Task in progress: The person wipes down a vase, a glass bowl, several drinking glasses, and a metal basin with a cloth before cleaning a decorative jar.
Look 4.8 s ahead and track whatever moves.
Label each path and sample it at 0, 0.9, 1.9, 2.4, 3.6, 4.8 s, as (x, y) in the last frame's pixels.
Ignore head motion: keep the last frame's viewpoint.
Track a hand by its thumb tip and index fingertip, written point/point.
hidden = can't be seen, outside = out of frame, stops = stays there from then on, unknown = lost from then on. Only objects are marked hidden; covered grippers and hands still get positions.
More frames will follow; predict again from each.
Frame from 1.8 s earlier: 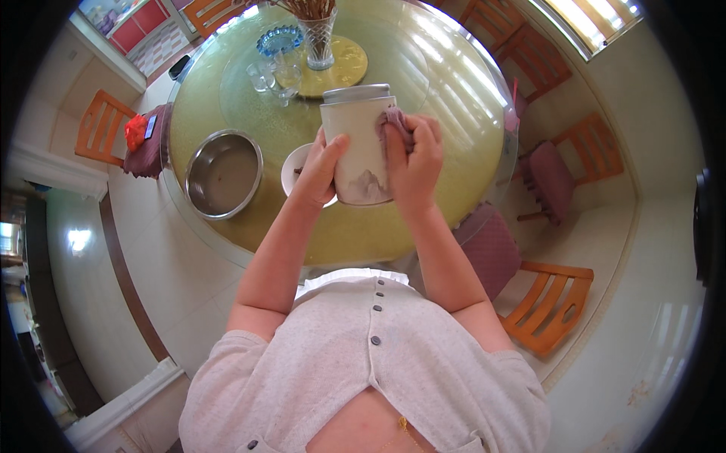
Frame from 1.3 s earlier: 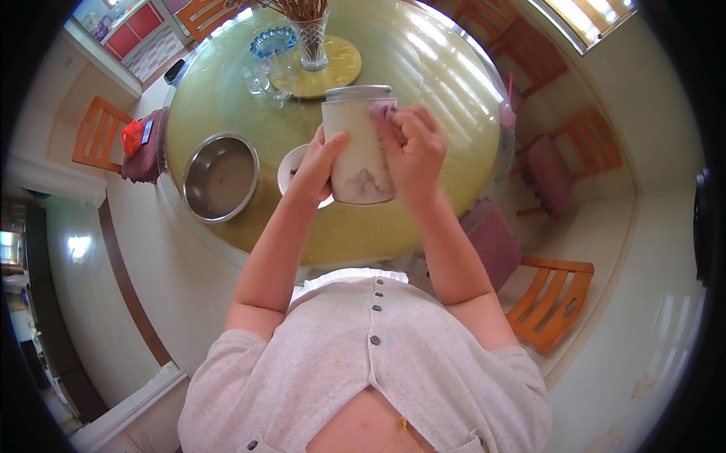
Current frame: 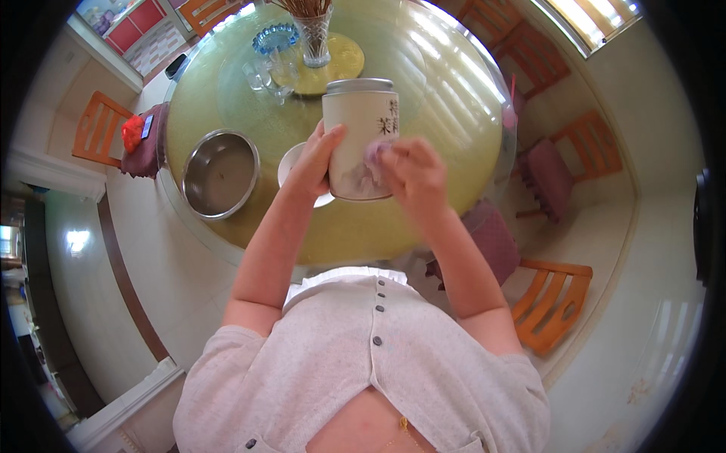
white decorative tea jar: (362, 139) (365, 147) (353, 141) (344, 136) (348, 145) (361, 148)
purple cleaning cloth: (378, 155) (369, 149) (358, 188) (363, 189) (385, 103) (373, 113)
left hand: (344, 127)/(351, 117) (352, 132)/(352, 118) (328, 127)/(357, 130) (304, 119)/(352, 119) (311, 134)/(346, 132) (335, 131)/(359, 129)
right hand: (388, 155)/(384, 147) (372, 164)/(371, 157) (365, 192)/(365, 191) (368, 194)/(371, 189) (383, 111)/(385, 103) (381, 130)/(379, 116)

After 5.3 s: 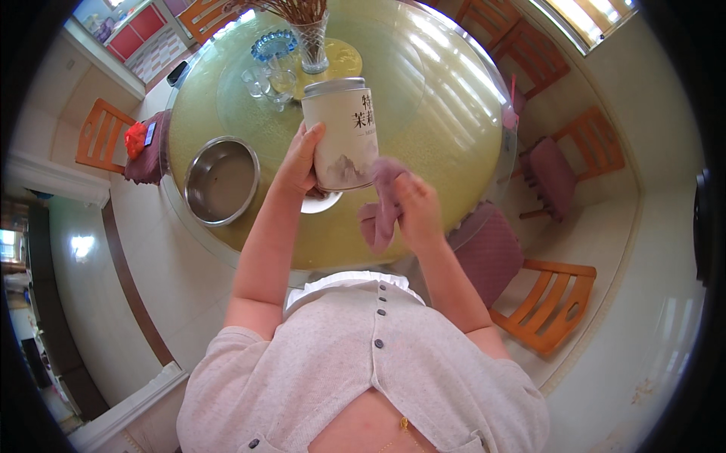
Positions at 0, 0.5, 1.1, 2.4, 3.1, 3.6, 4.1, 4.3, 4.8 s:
white decorative tea jar: (341, 135) (338, 143) (362, 145) (365, 138) (350, 133) (356, 145) (349, 131) (359, 135) (349, 143)
purple cleaning cloth: (382, 200) (402, 153) (409, 137) (397, 123) (370, 103) (362, 101) (380, 152) (387, 105) (365, 108)
left hand: (316, 124)/(330, 117) (326, 134)/(322, 123) (341, 145)/(347, 135) (356, 141)/(354, 120) (346, 146)/(330, 111) (350, 154)/(340, 122) (330, 138)/(335, 118) (340, 141)/(345, 118) (335, 147)/(333, 122)
right hand: (381, 191)/(374, 188) (415, 157)/(404, 131) (392, 151)/(397, 128) (390, 144)/(392, 123) (373, 120)/(377, 110) (369, 118)/(365, 102) (385, 168)/(383, 153) (392, 126)/(395, 109) (368, 127)/(371, 118)

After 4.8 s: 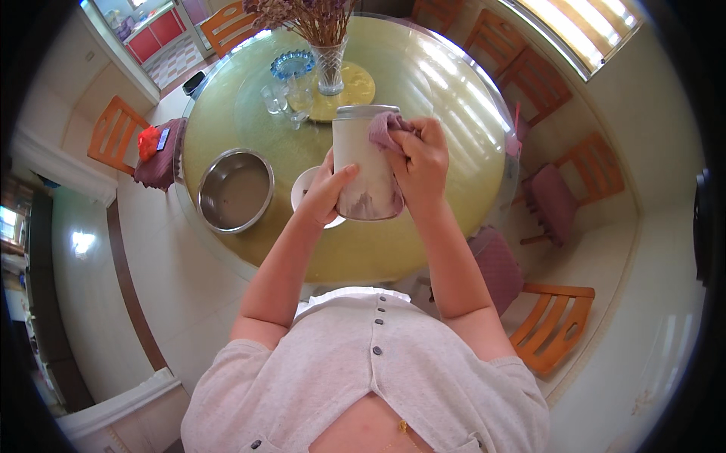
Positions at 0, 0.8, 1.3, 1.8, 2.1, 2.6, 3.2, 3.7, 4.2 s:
white decorative tea jar: (366, 162) (356, 153) (358, 161) (362, 172) (357, 178) (367, 178) (372, 165) (366, 154) (375, 162)
purple cleaning cloth: (386, 130) (364, 191) (404, 147) (401, 146) (404, 150) (395, 136) (380, 184) (402, 138) (414, 124)
left hand: (355, 164)/(353, 141) (335, 153)/(346, 144) (329, 157)/(350, 148) (351, 178)/(353, 147) (337, 178)/(349, 157) (358, 182)/(361, 156) (353, 162)/(361, 149) (330, 143)/(364, 146) (347, 155)/(372, 157)
right hand: (386, 148)/(390, 139) (372, 187)/(374, 179) (402, 139)/(403, 134) (390, 142)/(393, 133) (399, 142)/(399, 134) (391, 144)/(391, 134) (380, 195)/(381, 184) (400, 148)/(400, 137) (414, 139)/(417, 129)

